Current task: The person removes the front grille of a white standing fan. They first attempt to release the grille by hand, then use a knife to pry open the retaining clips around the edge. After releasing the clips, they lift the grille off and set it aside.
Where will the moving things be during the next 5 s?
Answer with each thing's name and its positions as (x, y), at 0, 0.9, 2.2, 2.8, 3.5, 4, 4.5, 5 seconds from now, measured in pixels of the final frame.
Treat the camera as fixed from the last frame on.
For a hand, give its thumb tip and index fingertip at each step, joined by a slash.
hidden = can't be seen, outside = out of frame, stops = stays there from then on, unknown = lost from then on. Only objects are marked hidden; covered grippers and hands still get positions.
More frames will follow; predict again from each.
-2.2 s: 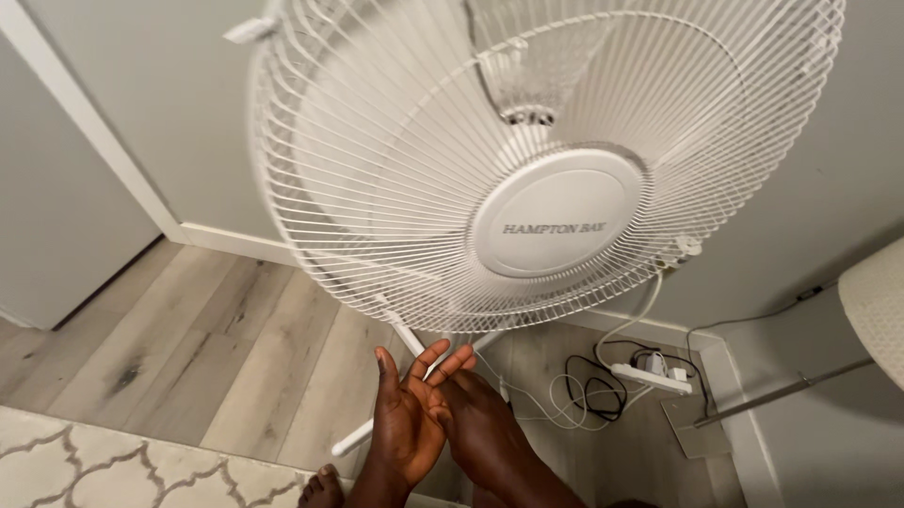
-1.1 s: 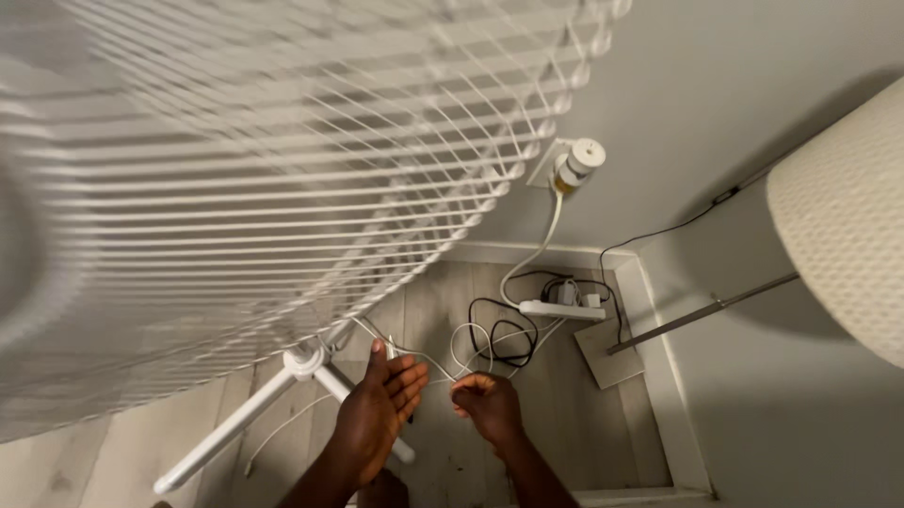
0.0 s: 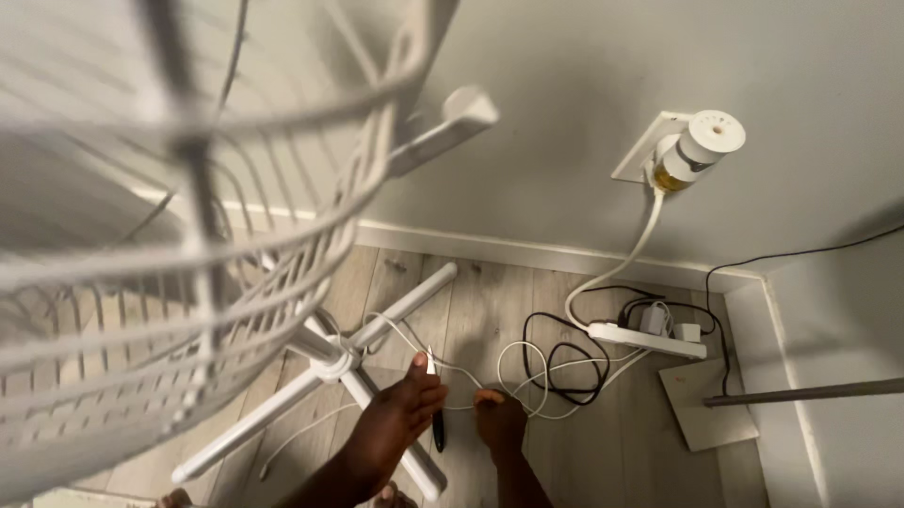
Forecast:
white wire front fan grille: (113, 240) (113, 240) outside outside outside outside outside (53, 75)
left hand: (417, 356)/(438, 384) (147, 330)/(273, 337) unknown
right hand: (482, 400)/(478, 398) (363, 350)/(369, 317) unknown

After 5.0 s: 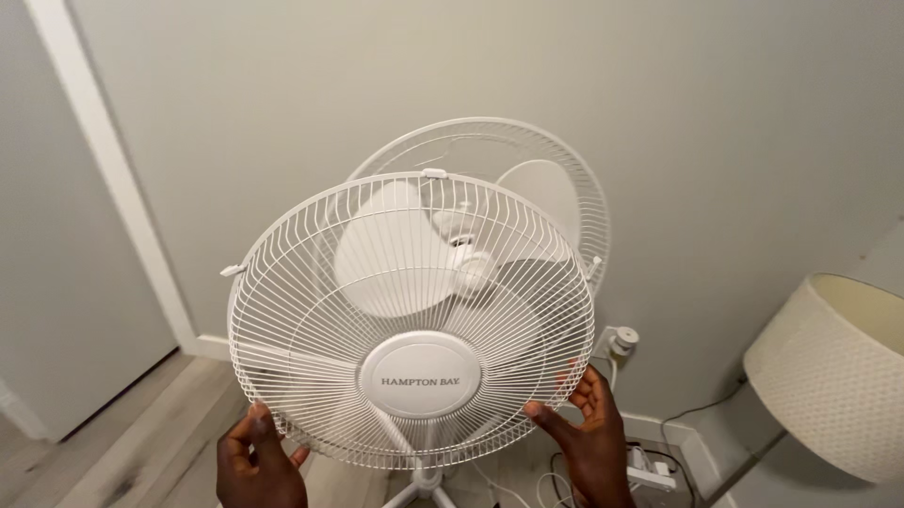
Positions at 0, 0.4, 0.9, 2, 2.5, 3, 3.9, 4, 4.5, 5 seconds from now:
white wire front fan grille: (417, 346) (305, 346) (78, 379) (181, 426) (240, 463) (249, 473) (248, 482) (249, 482) (236, 481) (224, 467)
left hand: (257, 409)/(263, 422) (81, 448)/(113, 450) outside (90, 505)/(79, 485) outside outside outside outside outside (202, 440)/(201, 445)
right hand: (527, 403)/(567, 366) (426, 399)/(466, 356) (195, 422)/(258, 380) (283, 432)/(312, 429) (309, 487)/(316, 488) (320, 498)/(324, 495) (316, 506)/(320, 503) (317, 507)/(321, 507) (297, 489)/(319, 490) (282, 422)/(282, 432)

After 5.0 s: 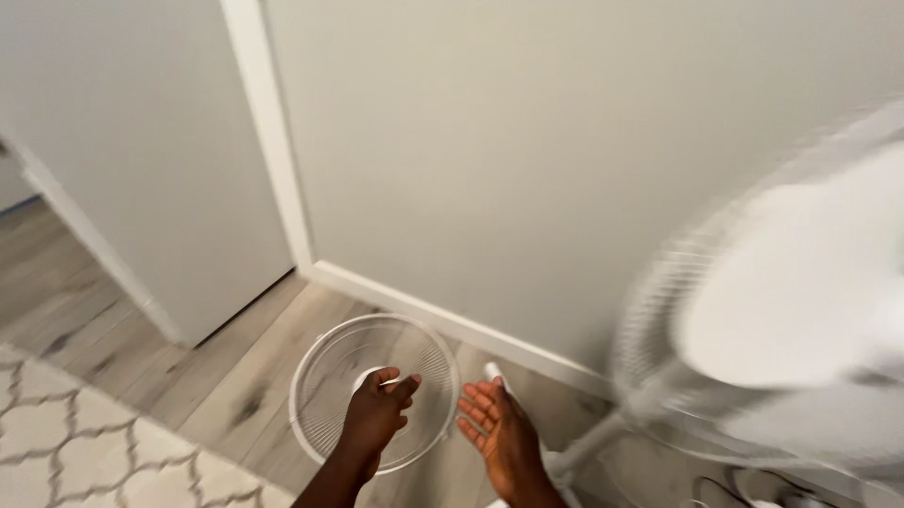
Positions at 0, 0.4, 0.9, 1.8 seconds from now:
left hand: (416, 378)/(399, 376) (558, 427)/(537, 413) (722, 504)/(656, 464) outside/(795, 415)
right hand: (502, 382)/(481, 386) (651, 450)/(606, 435) (859, 505)/(786, 476) outside

